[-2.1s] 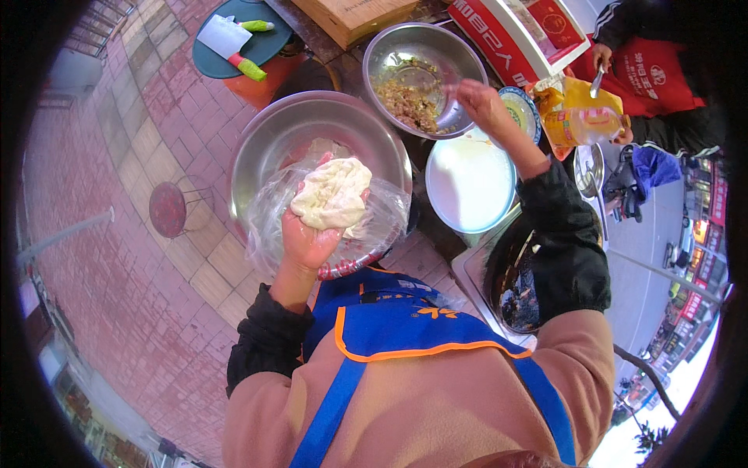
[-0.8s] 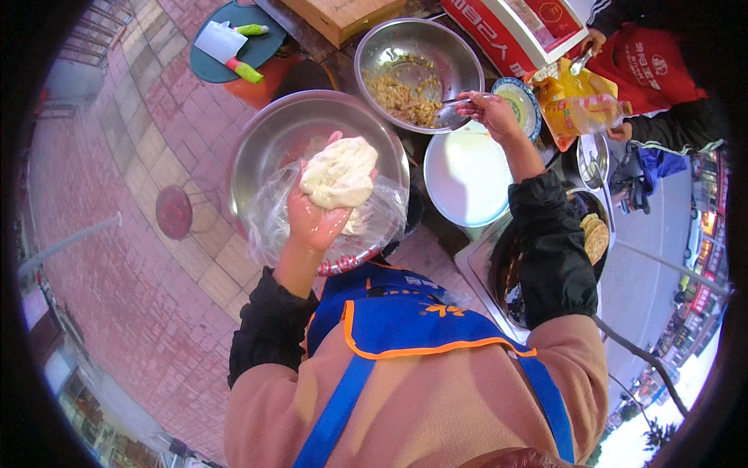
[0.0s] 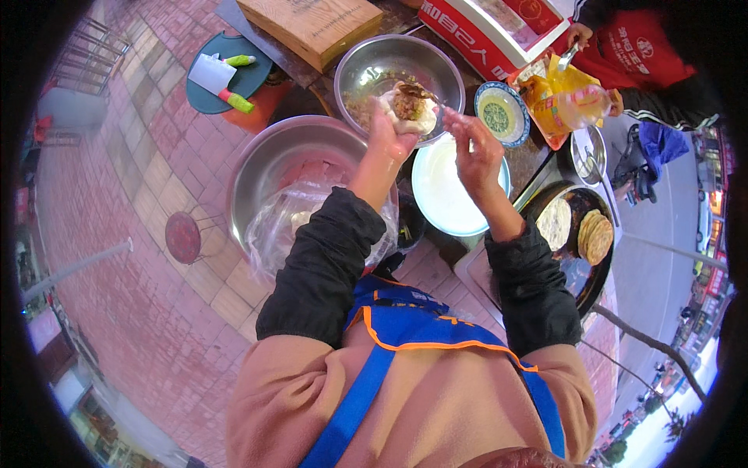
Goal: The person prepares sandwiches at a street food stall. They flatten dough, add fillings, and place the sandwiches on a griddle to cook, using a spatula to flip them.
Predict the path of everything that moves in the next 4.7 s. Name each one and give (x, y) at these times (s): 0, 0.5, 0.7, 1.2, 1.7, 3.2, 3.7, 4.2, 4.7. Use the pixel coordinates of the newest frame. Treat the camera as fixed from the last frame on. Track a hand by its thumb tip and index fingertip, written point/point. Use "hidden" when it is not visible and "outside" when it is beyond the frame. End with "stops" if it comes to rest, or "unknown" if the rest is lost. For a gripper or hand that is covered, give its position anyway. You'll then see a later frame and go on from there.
stuffed dough ball: (408, 109) (380, 105) (386, 110) (425, 145) (498, 200) (343, 238) (302, 257) (303, 272) (301, 244)
metal spoon: (430, 99) (441, 86) (432, 106) hidden hidden hidden hidden hidden hidden
left hand: (368, 98)/(405, 85) (342, 82)/(379, 75) (349, 83)/(385, 78) (407, 109)/(443, 114) (495, 162)/(523, 176) (333, 203)/(368, 184) (309, 205)/(338, 240) (304, 220)/(345, 254) (310, 159)/(344, 202)
right hand: (456, 126)/(452, 111) (456, 86)/(451, 86) (443, 114)/(445, 111) (462, 151)/(450, 141) (537, 194)/(532, 192) (360, 230)/(362, 219) (318, 262)/(314, 237) (312, 273)/(312, 260) (316, 270)/(320, 219)

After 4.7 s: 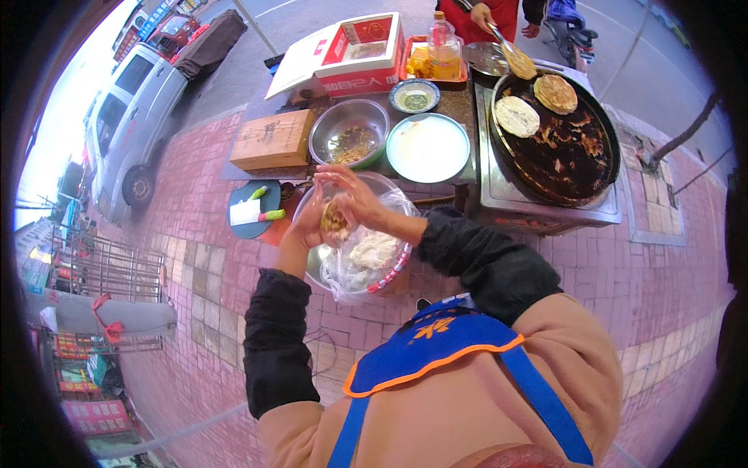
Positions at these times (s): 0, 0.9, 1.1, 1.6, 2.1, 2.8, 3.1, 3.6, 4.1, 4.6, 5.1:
stuffed dough ball: (334, 219) (339, 210) (351, 224) (354, 232) (351, 243) (360, 243) (358, 249) (360, 251) (368, 234) (379, 208) (341, 221)
left hand: (315, 180)/(350, 193) (294, 219)/(320, 199) (331, 224)/(346, 201) (331, 229)/(347, 211) (325, 232)/(347, 211) (336, 223)/(350, 204) (338, 219)/(377, 228) (339, 207)/(382, 227) (350, 191)/(382, 218) (378, 163)/(351, 160) (324, 226)/(346, 202)
right hand: (335, 203)/(322, 180) (353, 192)/(334, 193) (353, 206)/(344, 208) (357, 228)/(362, 225) (353, 223)/(360, 222) (357, 227)/(357, 226) (355, 230)/(360, 226) (359, 241)/(357, 230) (372, 227)/(368, 218) (388, 182)/(367, 180) (334, 228)/(330, 207)

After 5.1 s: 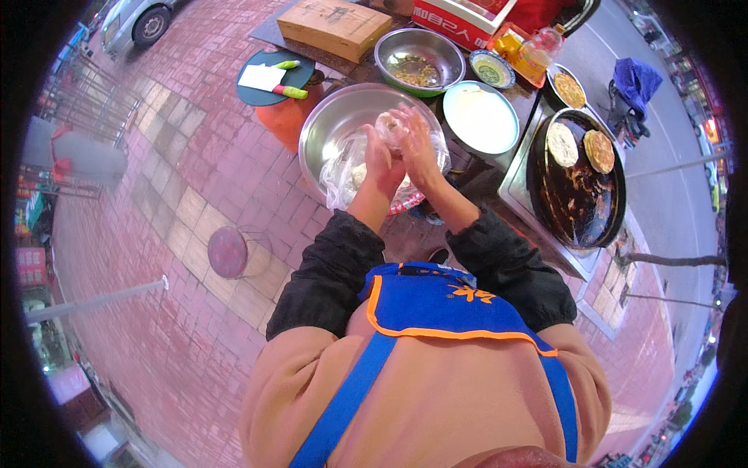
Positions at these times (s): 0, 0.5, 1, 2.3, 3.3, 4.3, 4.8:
stuffed dough ball: (390, 130) (396, 128) (408, 140) (399, 132) (420, 103) (409, 139) (398, 128)
left hand: (363, 125)/(398, 116) (360, 112)/(405, 106) (386, 114)/(415, 115) (377, 104)/(397, 110) (382, 64)/(419, 85) (407, 101)/(432, 130) (374, 103)/(406, 108)
right hand: (391, 131)/(394, 109) (415, 138)/(421, 126) (414, 130)/(418, 135) (410, 127)/(414, 121) (455, 100)/(441, 103) (419, 140)/(423, 133) (409, 140)/(412, 125)

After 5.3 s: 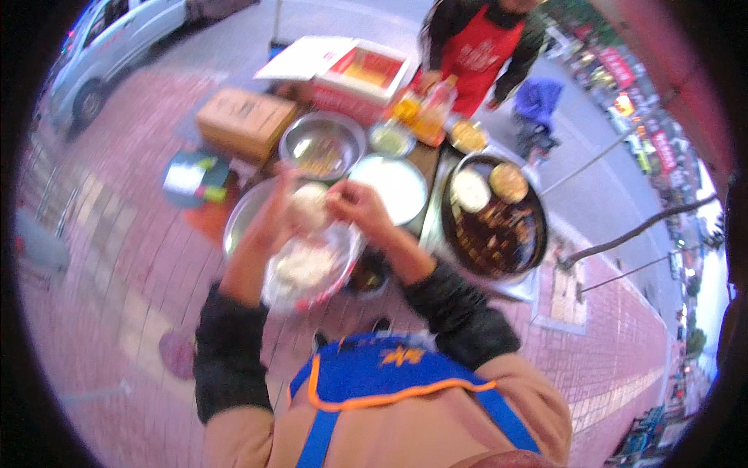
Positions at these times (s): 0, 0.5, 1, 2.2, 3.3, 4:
stuffed dough ball: (310, 206) (310, 224) (302, 209) (463, 220) (462, 211) (425, 194)
left hand: (281, 174)/(318, 190) (285, 200)/(321, 204) (265, 180)/(295, 178) (411, 158)/(408, 154) (400, 182)/(393, 173) (392, 189)/(390, 173)
right hand: (327, 202)/(327, 202) (317, 231)/(313, 215) (316, 190)/(313, 193) (477, 207)/(458, 205) (478, 198)/(457, 199) (432, 187)/(416, 185)

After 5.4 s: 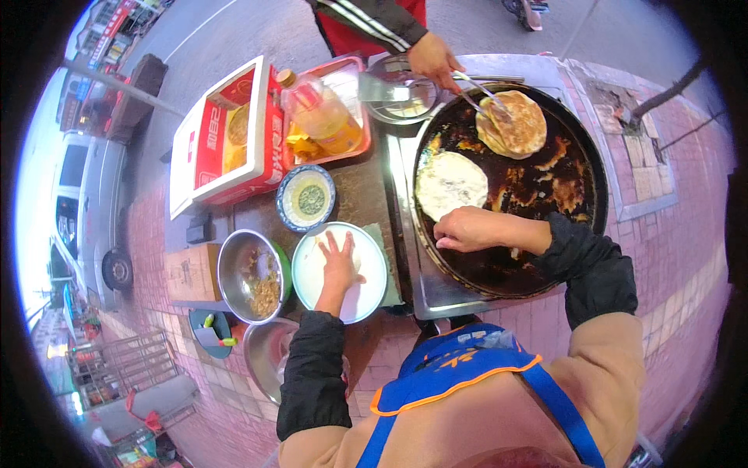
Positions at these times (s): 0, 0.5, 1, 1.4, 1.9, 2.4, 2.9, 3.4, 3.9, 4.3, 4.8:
stuffed dough ball: (339, 268) (331, 269) (325, 263) (333, 271) (341, 273) (345, 265) (348, 260) (347, 253) (347, 251) (346, 249) (341, 254)
long metal spatula: (438, 82) (438, 82) (438, 82) (438, 82) (423, 81) (549, 140) (573, 208) (570, 173) (581, 128) (583, 159) (561, 282)
golden fried flatbread: (510, 126) (510, 126) (510, 126) (510, 126) (510, 126) (510, 126) (510, 126) (510, 121) (514, 106) (512, 123) (404, 87)
left hand: (359, 285)/(347, 234) (354, 283)/(339, 231) (345, 279)/(335, 226) (355, 285)/(339, 235) (366, 288)/(347, 233) (367, 279)/(351, 227) (364, 275)/(352, 225) (362, 271)/(348, 219) (363, 268)/(347, 223) (359, 267)/(346, 214) (365, 272)/(347, 220)
right hand: (439, 247)/(444, 238) (471, 255)/(480, 243) (468, 230)/(477, 220) (477, 135)/(484, 137) (427, 82)/(428, 82) (552, 148)/(561, 143) (553, 200)/(564, 194) (544, 151)/(555, 166) (561, 111)/(572, 123) (554, 144)/(564, 155) (544, 266)/(557, 282)

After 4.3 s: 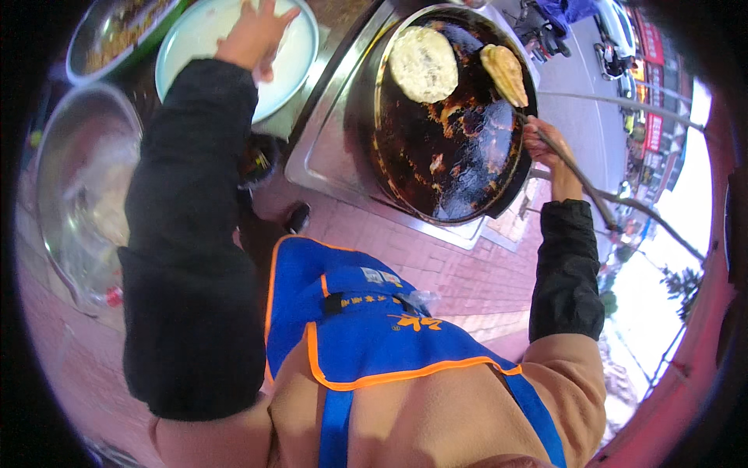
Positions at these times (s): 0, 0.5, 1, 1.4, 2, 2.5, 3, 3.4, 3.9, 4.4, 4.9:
stuffed dough ball: (257, 42) (244, 46) (241, 49) (236, 51) (235, 44) (237, 44) (247, 43) (242, 44) (227, 48) stops
long metal spatula: (549, 143) (446, 218) (373, 121) (376, 124) (411, 168) (445, 186) (518, 198) (474, 220) (437, 187) (436, 166) (450, 211)
pale flatbread: (423, 64) (423, 64) (430, 57) (450, 58) (477, 120) (512, 129) (523, 132) (516, 133) (509, 115) (478, 94) (477, 96)
golden fried flatbread: (505, 75) outside stops
left hand: (252, 74)/(296, 5) (253, 85)/(283, 16) (253, 91)/(279, 18) (250, 88)/(277, 19) (246, 81)/(278, 15) (249, 81)/(269, 14) (252, 81)/(286, 16) (250, 81)/(281, 16) (232, 79)/(268, 17) (237, 81)/(270, 18) (239, 81)/(272, 18)
right hand: (530, 115)/(534, 128) (456, 199)/(458, 223) (402, 91)/(393, 113) (417, 96)/(399, 116) (452, 145)/(442, 162) (481, 162)/(474, 176) (532, 182)/(530, 190) (489, 195)/(488, 213) (468, 167)/(457, 185) (471, 148)/(459, 166) (469, 194)/(467, 216)

